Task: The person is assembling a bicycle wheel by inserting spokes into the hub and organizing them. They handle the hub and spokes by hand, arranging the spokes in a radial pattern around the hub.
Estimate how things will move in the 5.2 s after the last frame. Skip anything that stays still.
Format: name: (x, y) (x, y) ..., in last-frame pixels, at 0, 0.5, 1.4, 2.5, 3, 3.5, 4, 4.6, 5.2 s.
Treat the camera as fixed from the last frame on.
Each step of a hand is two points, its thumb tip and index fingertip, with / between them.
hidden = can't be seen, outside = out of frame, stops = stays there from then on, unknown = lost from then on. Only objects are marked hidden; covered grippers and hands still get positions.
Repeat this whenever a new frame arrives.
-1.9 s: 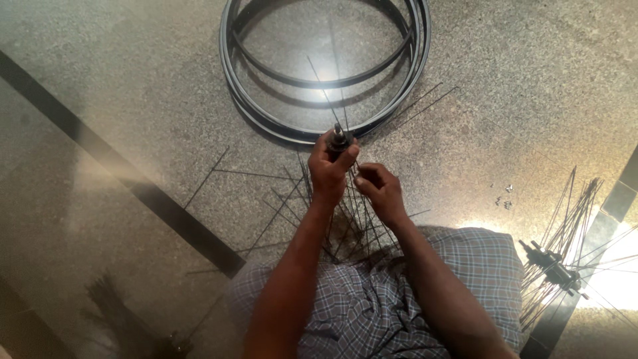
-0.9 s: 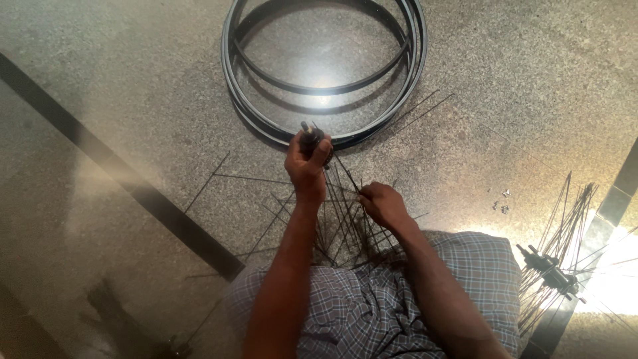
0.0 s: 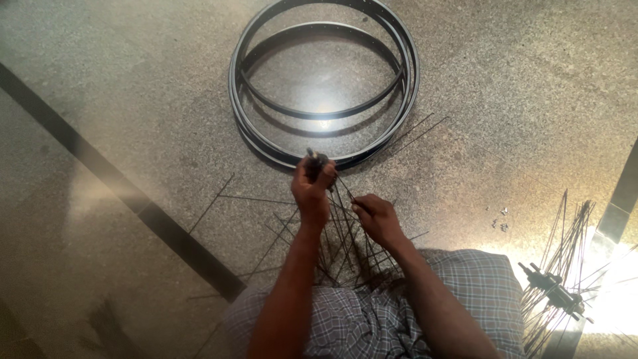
black bicycle hub: (318, 166) (315, 170) (303, 165) (347, 197) (353, 198) (373, 192) (365, 197) stops
small bunch of black spokes: (352, 197) (361, 201) (340, 209) (389, 187) (382, 194) (387, 201) (359, 200) (304, 176) (270, 174)
pair of black spokes: (409, 139) (409, 139) (409, 139) (409, 139) (409, 139) (409, 139) (409, 139) (414, 134) (423, 172)
left hand: (329, 167)/(323, 161) (309, 165)/(315, 156) (278, 161)/(295, 153) (342, 179)/(345, 178) (338, 180)/(350, 186) (355, 186)/(356, 183) (359, 190)/(368, 192) (308, 174)/(316, 171) (276, 169)/(282, 173)
right hand: (354, 208)/(354, 202) (359, 204)/(359, 198) (344, 216)/(339, 211) (384, 193)/(381, 182) (377, 199)/(375, 189) (387, 202)/(384, 194) (365, 208)/(361, 194) (397, 155)/(400, 145) (426, 200)/(439, 178)

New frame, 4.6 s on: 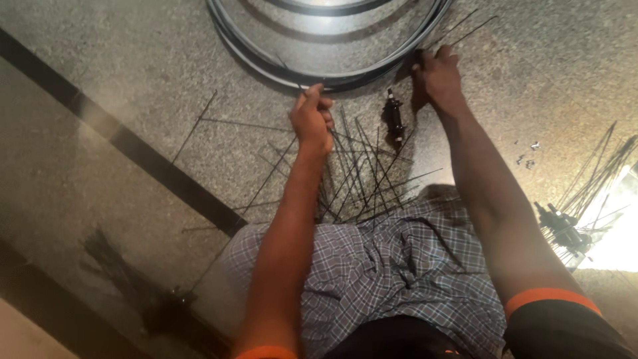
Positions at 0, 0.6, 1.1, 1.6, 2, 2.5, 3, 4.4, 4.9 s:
small bunch of black spokes: (307, 94) (266, 89) (185, 133) (211, 136) (205, 140) (235, 130) (243, 126) (263, 144) (281, 151)
pair of black spokes: (447, 42) (448, 90) (364, 153) (357, 161) (362, 157) stops
black spoke: (194, 127) (194, 127) (194, 127) (194, 127) (200, 137) (233, 130) hidden hidden hidden
left hand: (312, 90)/(321, 88) (272, 83)/(280, 88) (191, 129)/(189, 130) (220, 137)/(210, 132) (209, 138)/(196, 129) (242, 128)/(233, 129) (246, 127)/(233, 126) (261, 144)/(248, 140) (286, 161)/(280, 157)
right hand: (418, 70)/(423, 57) (442, 126)/(462, 100) (366, 152)/(362, 145) (355, 146)/(352, 151) (339, 158)/(328, 155) (336, 157)/(331, 154) (340, 157)/(331, 152) (359, 157)/(354, 148) (363, 153)/(363, 150)

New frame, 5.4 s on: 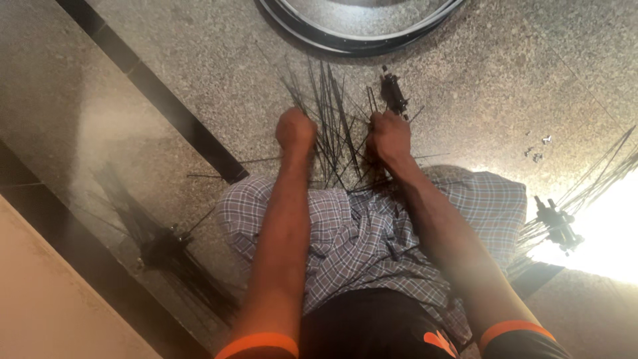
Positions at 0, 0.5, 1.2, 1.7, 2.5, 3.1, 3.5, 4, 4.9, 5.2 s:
small bunch of black spokes: (299, 112) (291, 86) (252, 82) (289, 81) (285, 96) (286, 94) (281, 91) (271, 81) (281, 67) (272, 69)
left hand: (302, 120)/(301, 119) (289, 60)/(287, 62) (243, 53)/(247, 51) (295, 48)/(284, 55) (278, 65)/(275, 71) (284, 64)/(275, 71) (275, 59)/(270, 62) (263, 44)/(257, 49) (278, 45)/(265, 37) (265, 37)/(260, 34)
right hand: (375, 127)/(376, 126) (378, 121)/(376, 111) (379, 120)/(377, 106) (380, 119)/(377, 105) (370, 126)/(370, 115) (369, 123)/(368, 115) (367, 125)/(366, 115) (368, 122)/(368, 113) (367, 121)/(367, 111) (366, 116)/(367, 103)

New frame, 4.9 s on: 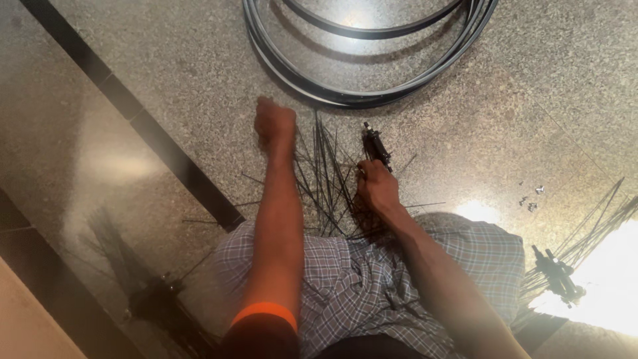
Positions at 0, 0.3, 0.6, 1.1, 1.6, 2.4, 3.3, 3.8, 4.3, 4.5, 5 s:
black bicycle hub: (376, 148) (376, 148) (376, 148) (376, 148) (380, 140) (381, 80) (369, 86) stops
small bunch of black spokes: (283, 130) (275, 130) (275, 138) (305, 179) (320, 163) (316, 155) (309, 150) (310, 155) (317, 152) (308, 149) (299, 143)
left hand: (281, 112)/(270, 105) (269, 104)/(265, 101) (275, 125)/(275, 115) (313, 172)/(307, 178) (326, 155)/(329, 159) (324, 145)/(327, 146) (309, 142)/(312, 138) (308, 148)/(310, 141) (318, 148)/(321, 142) (306, 145)/(309, 139) (299, 138)/(298, 132)
right hand: (362, 174)/(361, 166) (361, 170)/(361, 158) (368, 168)/(363, 158) (354, 175)/(353, 166) (378, 155)/(386, 144) (385, 88)/(382, 78) (424, 151)/(424, 145) (379, 163)/(388, 162) (380, 163)/(384, 164) (376, 154)/(380, 153) (374, 147)/(377, 148)

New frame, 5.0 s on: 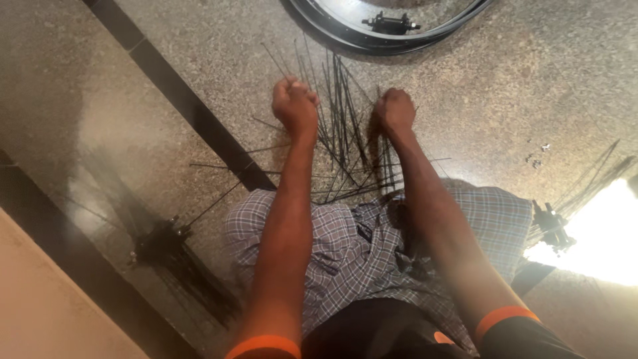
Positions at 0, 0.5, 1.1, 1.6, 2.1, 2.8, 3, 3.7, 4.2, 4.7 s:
small bunch of black spokes: (298, 92) (306, 95) (306, 94) (329, 95) (272, 89) stops
left hand: (299, 85)/(298, 77) (304, 86)/(305, 78) (306, 87)/(307, 79) (332, 84)/(343, 86) (264, 84)/(269, 76) stops
right hand: (382, 100)/(384, 101) (379, 100)/(380, 91) (374, 105)/(378, 107) (342, 57)/(344, 50) (297, 96)/(311, 98) (302, 92)/(309, 95) (317, 77)/(322, 77) (304, 76)/(307, 72) (284, 88)/(297, 84) (307, 78)/(314, 82)

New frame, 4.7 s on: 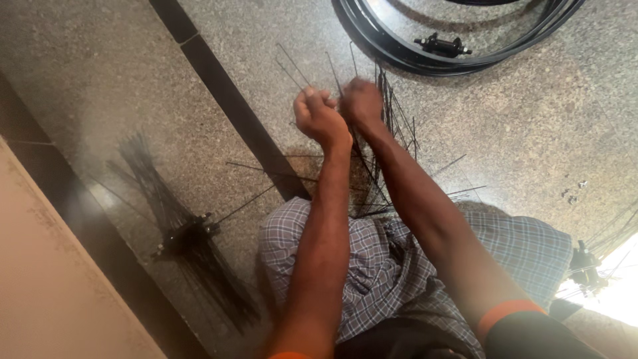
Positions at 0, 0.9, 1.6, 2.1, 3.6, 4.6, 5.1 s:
small bunch of black spokes: (316, 97) (316, 96) (316, 91) (338, 92) (371, 112) (344, 104) (357, 103)
left hand: (308, 90)/(314, 85) (309, 89)/(316, 84) (310, 85)/(317, 81) (342, 82)/(348, 83) (371, 98)/(378, 107) (342, 92)/(349, 95) (362, 86)/(366, 99)
right hand: (347, 88)/(352, 93) (342, 78)/(346, 74) (337, 82)/(347, 72) (431, 44)/(421, 51) (503, 143)/(483, 135) (411, 147)/(410, 136) (332, 205)/(334, 161)

